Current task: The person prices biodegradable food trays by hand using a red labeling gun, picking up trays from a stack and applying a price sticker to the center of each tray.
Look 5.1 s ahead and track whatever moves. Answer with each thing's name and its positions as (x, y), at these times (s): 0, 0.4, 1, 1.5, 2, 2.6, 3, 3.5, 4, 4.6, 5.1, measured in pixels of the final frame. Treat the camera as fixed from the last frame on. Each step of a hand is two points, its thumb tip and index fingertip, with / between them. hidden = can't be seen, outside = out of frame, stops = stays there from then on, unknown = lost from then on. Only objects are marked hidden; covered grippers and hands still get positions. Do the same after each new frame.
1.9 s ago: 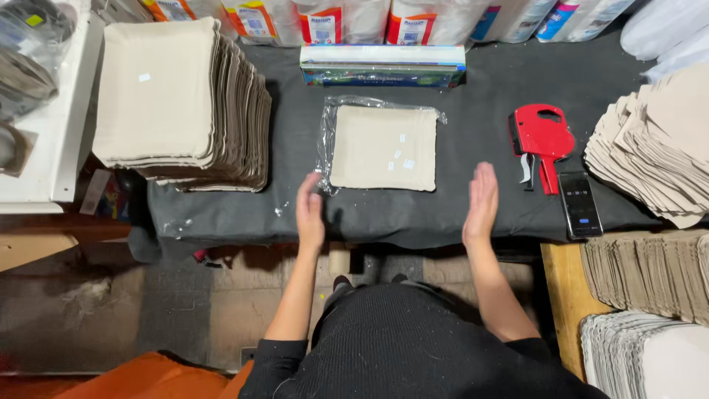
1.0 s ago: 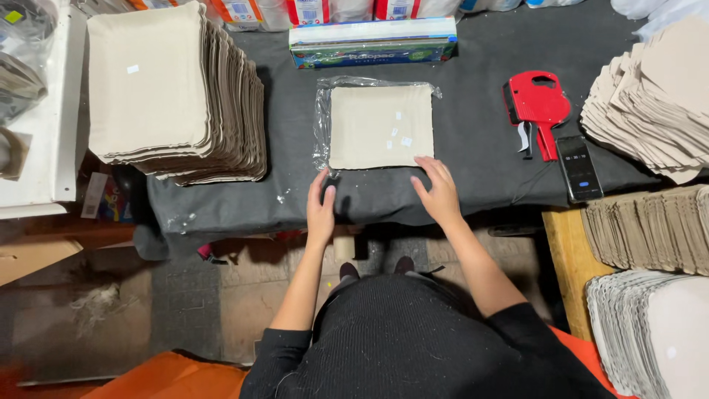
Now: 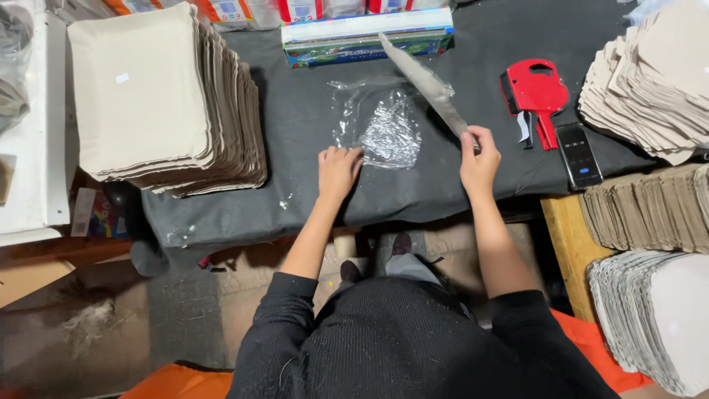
beige rectangular food tray: (425, 86) (460, 89) (417, 147) (428, 128) (422, 142) (393, 142) (379, 141) stops
clear plastic film: (379, 122) (343, 95) (413, 60) (444, 60) (499, 10) (550, 28) stops
red labeling gun: (536, 92) (536, 92) (536, 92) (536, 92) (536, 92) (536, 92) (532, 93) (527, 87) (495, 121) (415, 119) (411, 108)
left hand: (363, 163)/(361, 151) (305, 118)/(304, 119) (465, 94)/(463, 79) (403, 140)/(362, 109) (394, 168)/(374, 140) (369, 168)/(352, 149) (361, 169)/(340, 155) (361, 175)/(339, 154) (366, 181)/(349, 154) (373, 151)/(358, 123) (366, 145)/(349, 121)
right hand: (468, 133)/(468, 128) (496, 123)/(494, 120) (436, 133)/(477, 79) (451, 70)/(437, 64) (499, 10)/outside (558, 33)/(572, 21) (534, 140)/(549, 127) (514, 119)/(513, 117) (454, 158)/(461, 144) (406, 157)/(418, 153) (406, 148)/(417, 144)

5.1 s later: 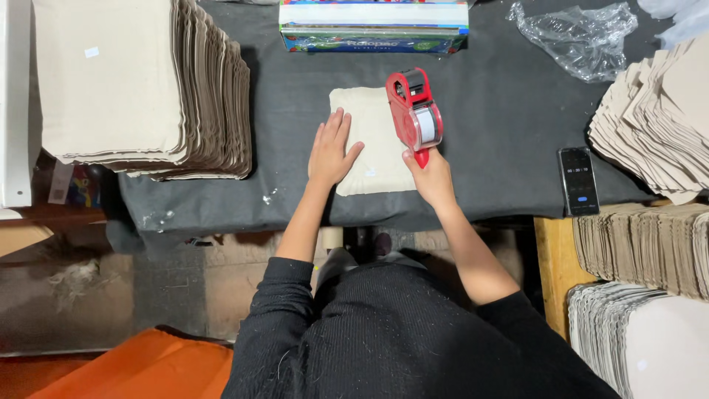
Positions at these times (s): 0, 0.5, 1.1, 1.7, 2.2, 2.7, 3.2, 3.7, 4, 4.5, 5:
beige rectangular food tray: (374, 141) (374, 141) (374, 141) (374, 141) (374, 141) (374, 141) (374, 141) (374, 141) (379, 137) (440, 138) (499, 138)
red labeling gun: (414, 112) (413, 117) (412, 118) (426, 98) (413, 95) (405, 101) (418, 152) (425, 144) (414, 139) (438, 127) (469, 124)
left hand: (363, 143)/(349, 115) (357, 141)/(351, 114) (356, 141)/(352, 114) (386, 160)/(382, 123) (387, 159)/(374, 117) (388, 159)/(373, 116) (388, 159)/(373, 116) (382, 175)/(364, 134) (377, 198)/(366, 146) (421, 196)/(420, 152) (456, 187)/(461, 148)
right hand: (404, 153)/(416, 149) (399, 158)/(411, 159) (403, 158)/(414, 157) (421, 143)/(437, 141) (410, 134)/(425, 139) (406, 137)/(422, 137) (416, 194)/(434, 193) (415, 181)/(429, 177) (404, 176)/(411, 178) (418, 168)/(428, 171) (445, 165)/(455, 166)

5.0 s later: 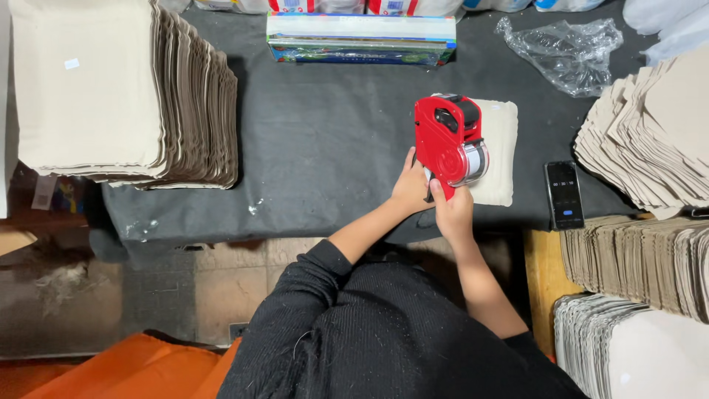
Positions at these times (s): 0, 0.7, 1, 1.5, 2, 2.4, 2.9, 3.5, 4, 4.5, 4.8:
red labeling gun: (450, 141) (399, 148) (387, 159) (398, 157) (425, 165) (447, 169) (425, 171) (462, 196) (567, 287) (593, 303) (584, 287)
beige rectangular food tray: (86, 76) (86, 76) (98, 82) (75, 85) (79, 71) (358, 131) (360, 164) (359, 156) stops
left hand: (443, 197)/(448, 159) (187, 172)/(139, 140) (163, 169)/(158, 152) (68, 164)/(73, 158) outside (298, 174)/(296, 176) (309, 203)/(301, 197) (414, 211)/(422, 199) (526, 215)/(547, 205) (527, 208)/(560, 204) (485, 216)/(508, 209)
right hand: (431, 177)/(441, 178) (385, 187)/(386, 186) (371, 198)/(374, 197) (385, 199)/(378, 198) (407, 204)/(397, 203) (422, 206)/(423, 203) (405, 209)/(409, 208) (432, 229)/(436, 222) (519, 290)/(521, 285) (544, 304)/(543, 298) (534, 290)/(535, 285)

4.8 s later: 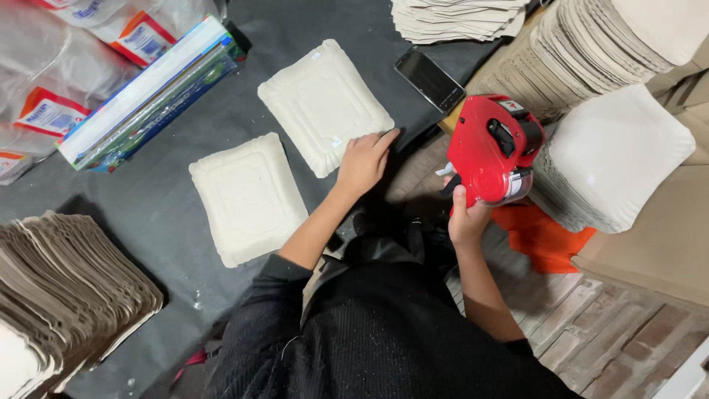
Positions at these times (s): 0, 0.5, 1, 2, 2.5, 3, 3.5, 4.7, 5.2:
red labeling gun: (493, 150) (353, 151) (270, 156) (246, 140) (256, 146) (294, 175) (306, 187) (413, 173) (385, 165)
beige rectangular food tray: (248, 199) (248, 199) (248, 199) (248, 199) (248, 199) (248, 199) (231, 187) (324, 109) (318, 109)
left hand: (386, 152)/(398, 132) (269, 260)/(239, 221) (288, 225)/(248, 211) (277, 217)/(237, 195) (277, 218)/(236, 195) (279, 218)/(238, 195) (286, 220)/(253, 194) (359, 141)/(360, 131) (353, 161)/(351, 156)
right hand: (459, 183)/(460, 176) (346, 194)/(350, 183) (282, 201)/(296, 185) (264, 180)/(276, 165) (278, 182)/(289, 159) (315, 211)/(324, 190) (318, 230)/(320, 214) (401, 219)/(395, 202) (378, 213)/(373, 197)

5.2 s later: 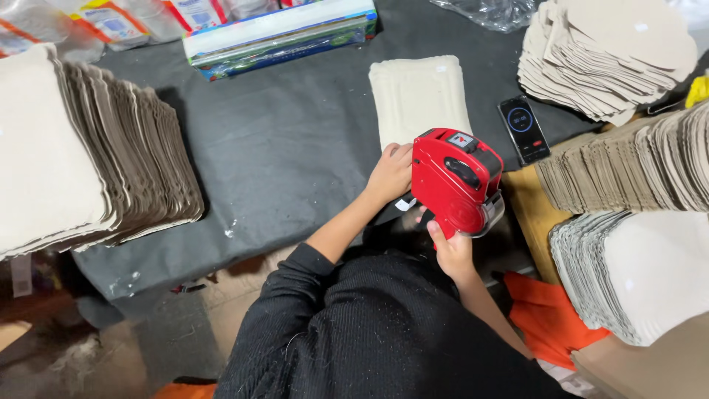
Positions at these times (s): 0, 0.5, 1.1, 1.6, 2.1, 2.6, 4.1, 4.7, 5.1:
red labeling gun: (455, 182) (369, 150) (347, 157) (349, 159) (358, 157) (415, 145) (337, 121) (365, 174) (390, 160)
beige rectangular food tray: (39, 150) (39, 150) (27, 140) (13, 152) outside (278, 127) (308, 148) stops
left hand: (423, 167)/(422, 162) (247, 200)/(241, 188) (115, 202)/(103, 201) (58, 211)/(61, 211) outside (235, 201)/(238, 198) (316, 171)/(287, 138) stops
right hand: (429, 222)/(429, 206) (364, 197)/(364, 184) (347, 201)/(348, 190) (349, 202)/(349, 193) (357, 201)/(355, 190) (396, 190)/(401, 178) (342, 158)/(357, 149) (368, 214)/(380, 202) (380, 203)/(388, 196)

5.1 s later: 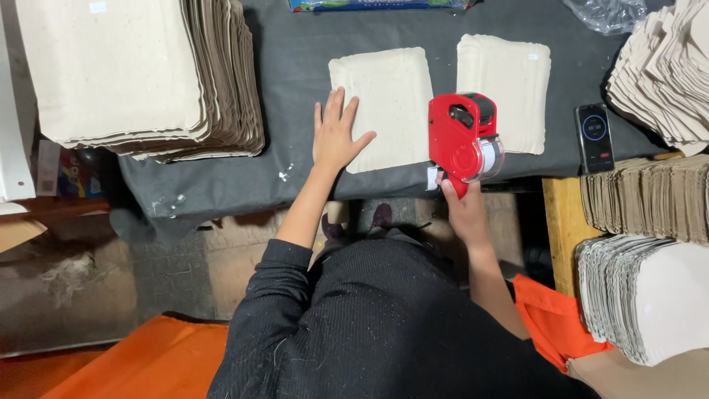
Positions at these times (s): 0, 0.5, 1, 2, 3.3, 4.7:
red labeling gun: (464, 139) (437, 107) (432, 102) (418, 77) (470, 153) (530, 172)
beige rectangular food tray: (383, 109) (383, 109) (383, 109) (383, 109) (383, 109) (519, 91)
left hand: (377, 134)/(356, 98) (376, 133)/(356, 98) (369, 130)/(356, 93) (370, 131)/(357, 94) (384, 166)/(379, 123) (486, 145)/(496, 123)
right hand: (443, 180)/(450, 175) (427, 148)/(441, 140) (424, 144)/(437, 134) (409, 117)/(425, 109) (452, 200)/(445, 179) (492, 209)/(489, 195)

